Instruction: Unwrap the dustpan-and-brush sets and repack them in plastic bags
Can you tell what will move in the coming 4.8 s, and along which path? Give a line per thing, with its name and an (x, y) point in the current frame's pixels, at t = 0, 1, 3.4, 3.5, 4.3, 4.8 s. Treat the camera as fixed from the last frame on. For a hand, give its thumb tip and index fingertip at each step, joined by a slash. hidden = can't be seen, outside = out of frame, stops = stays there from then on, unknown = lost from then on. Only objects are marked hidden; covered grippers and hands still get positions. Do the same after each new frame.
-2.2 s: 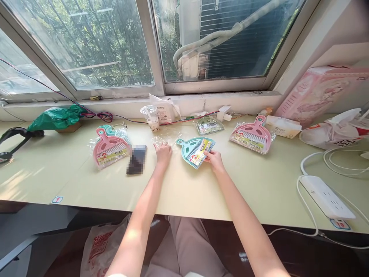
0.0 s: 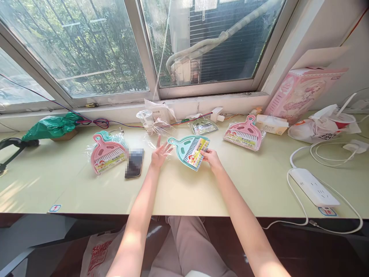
teal dustpan-and-brush set: (191, 151) (190, 147) (181, 151) (186, 148) (192, 148) (177, 147)
clear plastic bag: (160, 140) (167, 146) (177, 149) (183, 148) (191, 150) (176, 149)
left hand: (163, 146)/(160, 136) (178, 157)/(181, 145) unknown
right hand: (198, 151)/(199, 150) (197, 150)/(197, 149) (189, 155)/(189, 154) (192, 153)/(193, 152) (201, 149)/(201, 151) (200, 148)/(198, 151)

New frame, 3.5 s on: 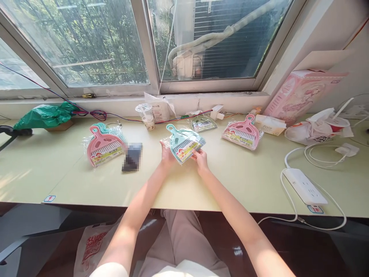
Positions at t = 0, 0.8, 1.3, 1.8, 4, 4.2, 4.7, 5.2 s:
teal dustpan-and-brush set: (185, 144) (190, 144) (176, 142) (182, 147) (124, 156) (99, 159) (96, 158) (98, 152)
clear plastic bag: (182, 143) (189, 145) (175, 143) (181, 148) (124, 158) (100, 161) (97, 159) (99, 154)
left hand: (163, 140)/(180, 139) (189, 155)/(186, 148) (174, 151)/(174, 145) (175, 158)/(176, 155) (96, 165)/(93, 166) (93, 166)/(92, 165) (89, 169)/(89, 164) (94, 170)/(76, 164)
right hand: (191, 148)/(191, 148) (200, 145)/(199, 147) (199, 145)/(196, 147) (195, 149)/(195, 150) (138, 157)/(138, 154) (117, 158)/(113, 154) (116, 153)/(115, 151) (117, 152)/(119, 150)

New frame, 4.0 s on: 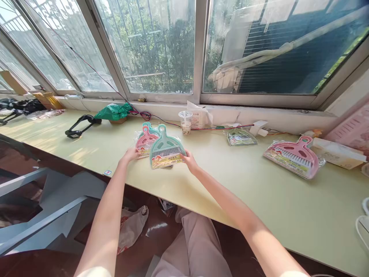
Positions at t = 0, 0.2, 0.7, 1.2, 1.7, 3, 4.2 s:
teal dustpan-and-brush set: (166, 151) (146, 149) (143, 148) (145, 143) (146, 144) stops
clear plastic bag: (166, 152) (146, 151) (143, 149) (145, 145) stops
green dustpan: (240, 138) (240, 138) (240, 138) (240, 138) (240, 138) (221, 146) (229, 155)
green hand brush: (240, 138) (240, 138) (240, 138) (240, 138) (240, 138) (221, 145) (228, 154)
yellow label card: (242, 142) (242, 142) (242, 142) (242, 142) (242, 142) (224, 152) (232, 161)
clear plastic bag: (241, 138) (241, 138) (241, 138) (241, 138) (241, 138) (222, 146) (230, 151)
left hand: (142, 153)/(140, 154) (140, 154)/(139, 153) (137, 155)/(137, 152) (139, 157)/(128, 149) (140, 154)/(135, 151) (215, 152)/(215, 151) (210, 144)/(214, 142)
right hand: (178, 154)/(177, 152) (159, 151)/(156, 147) (157, 147)/(157, 146) (158, 147)/(159, 146) (212, 139)/(215, 129) (228, 167)/(222, 166) (234, 161)/(237, 158)

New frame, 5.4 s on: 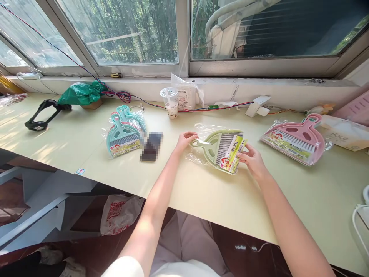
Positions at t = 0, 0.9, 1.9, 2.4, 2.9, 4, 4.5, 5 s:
green dustpan: (222, 149) (220, 146) (223, 155) (222, 157) (221, 159) (224, 161) (197, 136) hidden
green hand brush: (221, 148) (219, 145) (221, 159) (220, 160) (221, 161) (225, 164) (261, 152) (244, 163)
yellow label card: (233, 153) (233, 155) (261, 164) stops
clear plastic bag: (209, 145) (185, 137) stops
left hand: (198, 136)/(197, 135) (208, 141)/(207, 137) (214, 145)/(217, 143) (214, 145)/(219, 143) (215, 145)/(219, 146) (217, 146)/(220, 149) (186, 130)/(188, 129) unknown
right hand: (236, 153)/(236, 143) (234, 154)/(235, 146) (218, 151)/(220, 148) (218, 149)/(217, 151) (219, 151)/(220, 155) (223, 152)/(222, 153) (264, 143)/(262, 140) (246, 151)/(249, 155)

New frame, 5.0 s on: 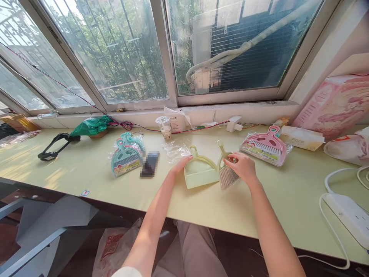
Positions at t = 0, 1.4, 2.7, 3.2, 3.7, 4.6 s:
green dustpan: hidden (196, 172) (197, 177) (198, 178) (198, 175) (182, 148)
green hand brush: (227, 169) (231, 174) (198, 175) (199, 177) (198, 174) (182, 148)
yellow label card: (235, 167) (235, 167) (235, 167) (235, 167) (235, 167) (216, 161)
right hand: (224, 158)/(228, 161) (234, 163)/(231, 162) (200, 160)/(200, 159) unknown

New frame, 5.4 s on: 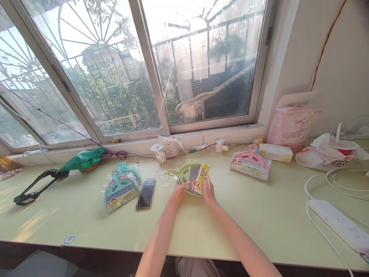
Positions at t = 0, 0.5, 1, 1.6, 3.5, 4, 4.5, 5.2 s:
green dustpan: (191, 178) (189, 176) (191, 179) (192, 179) (195, 178) (194, 178) (196, 177) (203, 179)
green hand brush: (190, 175) (189, 175) (191, 177) (191, 178) (193, 176) (192, 177) (195, 175) (201, 177)
yellow label card: (200, 178) (194, 180) (197, 180) (197, 181) (201, 179) (198, 180) (201, 178) (209, 179)
right hand: (204, 179)/(201, 176) (195, 181)/(196, 181) (202, 179)/(201, 181) (201, 179)/(203, 184) (202, 180)/(201, 177) (200, 180)/(200, 176) (202, 180)/(204, 176) (209, 182)/(210, 177)

